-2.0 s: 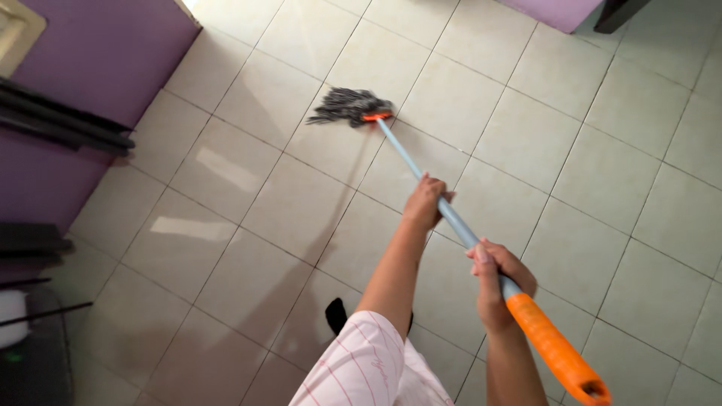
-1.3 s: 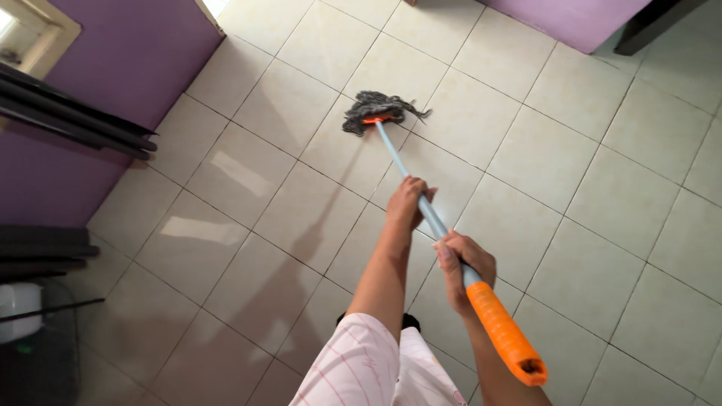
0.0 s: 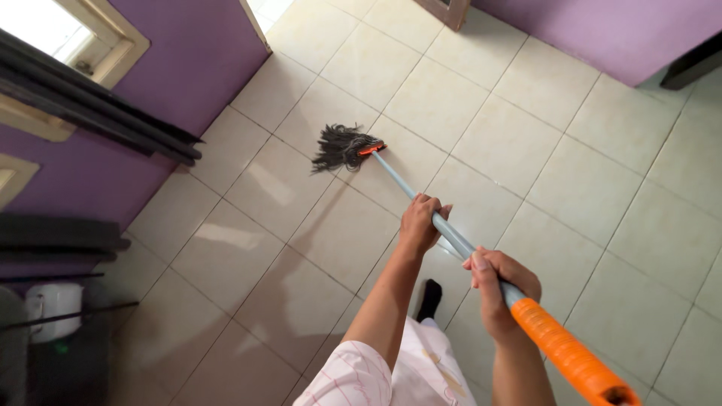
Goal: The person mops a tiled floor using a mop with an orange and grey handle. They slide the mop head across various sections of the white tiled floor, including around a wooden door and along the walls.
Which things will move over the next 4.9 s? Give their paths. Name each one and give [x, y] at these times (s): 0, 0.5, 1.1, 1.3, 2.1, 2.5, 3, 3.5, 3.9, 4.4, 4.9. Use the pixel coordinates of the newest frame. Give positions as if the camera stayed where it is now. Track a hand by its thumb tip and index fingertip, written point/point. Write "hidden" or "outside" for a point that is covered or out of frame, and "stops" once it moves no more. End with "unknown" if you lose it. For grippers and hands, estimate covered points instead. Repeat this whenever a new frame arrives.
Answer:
string mop with orange and grey handle: [411, 193] [418, 128] [460, 159] [421, 136] [379, 202] [313, 197] [299, 220] [321, 235] [437, 239] [550, 260] [494, 194]
left hand: [448, 207]/[437, 215] [447, 158]/[434, 149] [498, 175]/[483, 186] [449, 158]/[440, 158] [423, 209]/[414, 220] [353, 200]/[345, 209] [347, 216]/[340, 227] [370, 235]/[358, 243] [485, 251]/[471, 255] [587, 286]/[570, 289] [527, 216]/[516, 222]
right hand: [481, 256]/[474, 269] [456, 165]/[462, 179] [610, 248]/[617, 235] [514, 210]/[522, 216] [490, 275]/[494, 282] [368, 261]/[375, 266] [364, 264]/[362, 271] [390, 286]/[391, 297] [534, 315]/[533, 329] [691, 363]/[670, 375] [606, 257]/[596, 274]

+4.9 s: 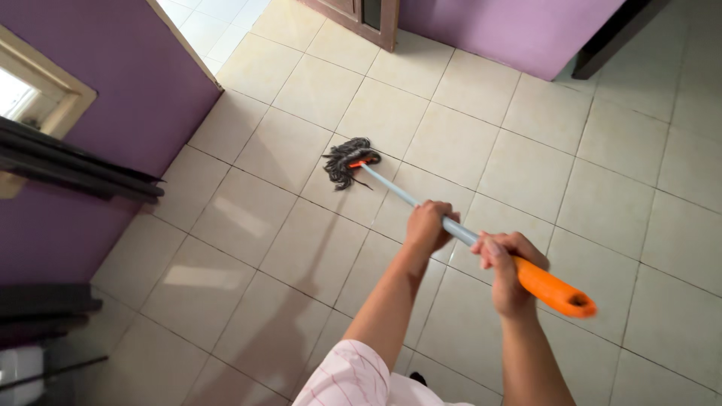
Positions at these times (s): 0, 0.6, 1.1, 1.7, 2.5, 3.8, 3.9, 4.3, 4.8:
string mop with orange and grey handle: [412, 201] [334, 146] [413, 180] [383, 106] [435, 120] [435, 59] [432, 55] [455, 70] [445, 41]
left hand: [455, 216]/[446, 223] [372, 180]/[363, 175] [464, 208]/[452, 210] [399, 146]/[395, 120] [473, 154]/[459, 159] [454, 107]/[447, 101] [446, 99]/[438, 90] [491, 117]/[478, 115] [460, 88]/[454, 84]
right hand: [497, 240]/[495, 258] [379, 190]/[377, 199] [500, 230]/[490, 242] [405, 131]/[406, 135] [484, 158]/[487, 163] [450, 90]/[452, 95] [437, 79]/[441, 87] [507, 100]/[506, 87] [450, 66]/[450, 67]

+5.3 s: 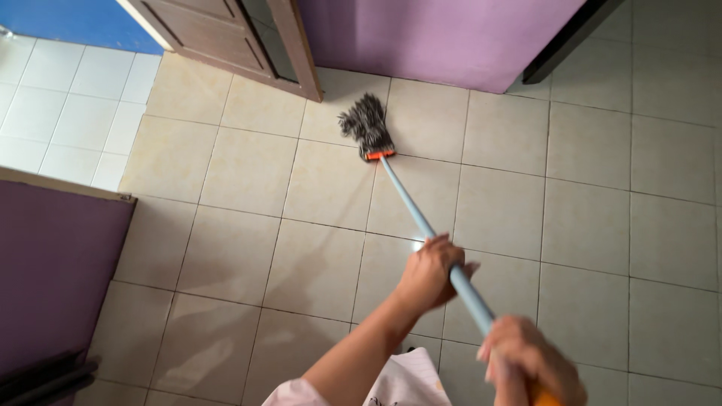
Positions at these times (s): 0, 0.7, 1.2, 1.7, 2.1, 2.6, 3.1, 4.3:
string mop with orange and grey handle: [428, 230] [399, 160] [438, 213] [424, 151] [427, 153] [430, 153] [490, 236] [512, 225]
left hand: [470, 266]/[455, 264] [426, 198]/[415, 188] [482, 250]/[468, 251] [444, 189]/[434, 183] [443, 189]/[435, 184] [448, 187]/[439, 185] [535, 283]/[512, 287] [537, 267]/[518, 270]
right hand: [500, 338]/[493, 337] [405, 236]/[408, 242] [521, 320]/[511, 315] [436, 220]/[440, 228] [437, 223]/[443, 234] [448, 222]/[452, 232] [585, 361]/[574, 356] [589, 344]/[571, 350]

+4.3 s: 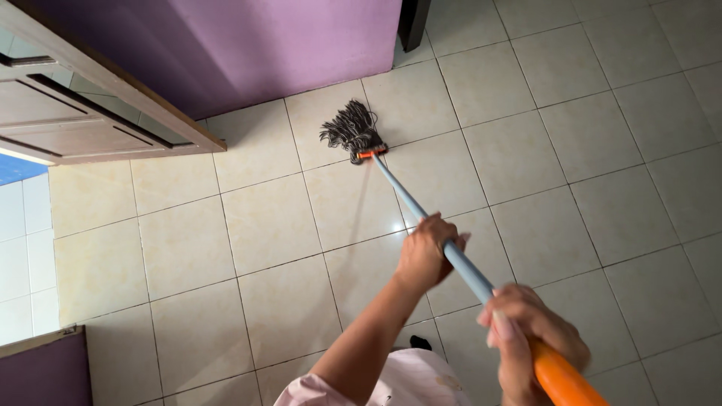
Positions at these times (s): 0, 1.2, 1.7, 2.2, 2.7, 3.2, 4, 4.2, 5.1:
string mop with orange and grey handle: [419, 212] [409, 144] [446, 141] [498, 158] [460, 192] [359, 233] [298, 280] [302, 291] [270, 405]
left hand: [465, 237]/[450, 246] [434, 177]/[428, 178] [465, 177]/[459, 175] [515, 198]/[499, 188] [494, 209]/[479, 215] [403, 233]/[395, 240] [348, 258]/[342, 270] [353, 262]/[348, 275] [329, 323]/[329, 342]
right hand: [505, 311]/[495, 322] [445, 216]/[449, 225] [485, 212]/[489, 225] [529, 228]/[532, 248] [563, 266]/[556, 286] [440, 303]/[451, 320] [373, 334]/[390, 347] [387, 351]/[402, 362] outside

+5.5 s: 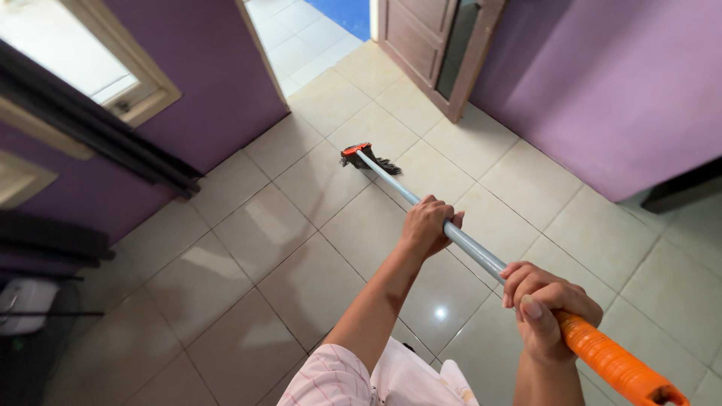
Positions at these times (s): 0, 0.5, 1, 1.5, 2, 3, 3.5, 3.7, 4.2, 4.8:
string mop with orange and grey handle: [413, 198] [363, 215] [339, 220] [297, 225] [229, 254] [131, 298] [90, 336] [99, 348] [117, 347] [71, 324]
left hand: [460, 214]/[445, 227] [416, 221]/[403, 237] [396, 223]/[385, 237] [359, 222]/[350, 237] [301, 238]/[294, 255] [222, 267]/[217, 285] [181, 295]/[180, 312] [183, 304]/[183, 320] [193, 307]/[188, 322] [154, 293]/[146, 301]
right hand: [532, 300]/[532, 311] [467, 294]/[475, 305] [422, 310]/[434, 317] [372, 319]/[390, 321] [312, 330]/[333, 330] [187, 399]/[222, 387] [168, 391]/[199, 386] [165, 383]/[195, 382] [155, 370]/[180, 371] [98, 342]/[114, 344]

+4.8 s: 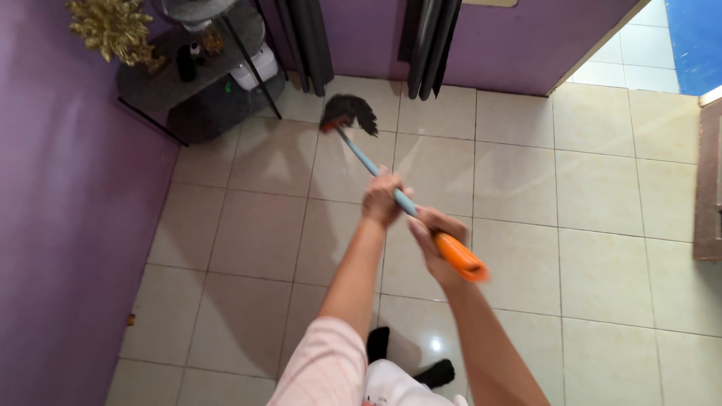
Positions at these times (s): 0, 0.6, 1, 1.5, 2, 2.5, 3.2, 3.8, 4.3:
string mop with orange and grey handle: [373, 169] [361, 152] [360, 134] [312, 92] [332, 87] [322, 82] [347, 89] [440, 108] [413, 103]
left hand: [410, 191]/[399, 190] [397, 168]/[389, 175] [406, 154]/[394, 164] [354, 127]/[344, 126] [381, 125]/[374, 126] [367, 117]/[359, 123] [390, 124]/[380, 126] [472, 155]/[458, 155] [446, 150]/[435, 152]
right hand: [414, 222]/[424, 235] [411, 191]/[411, 205] [423, 165]/[423, 180] [339, 127]/[340, 137] [356, 116]/[354, 131] [335, 114]/[338, 130] [387, 122]/[385, 138] [466, 154]/[465, 170] [430, 145]/[431, 165]

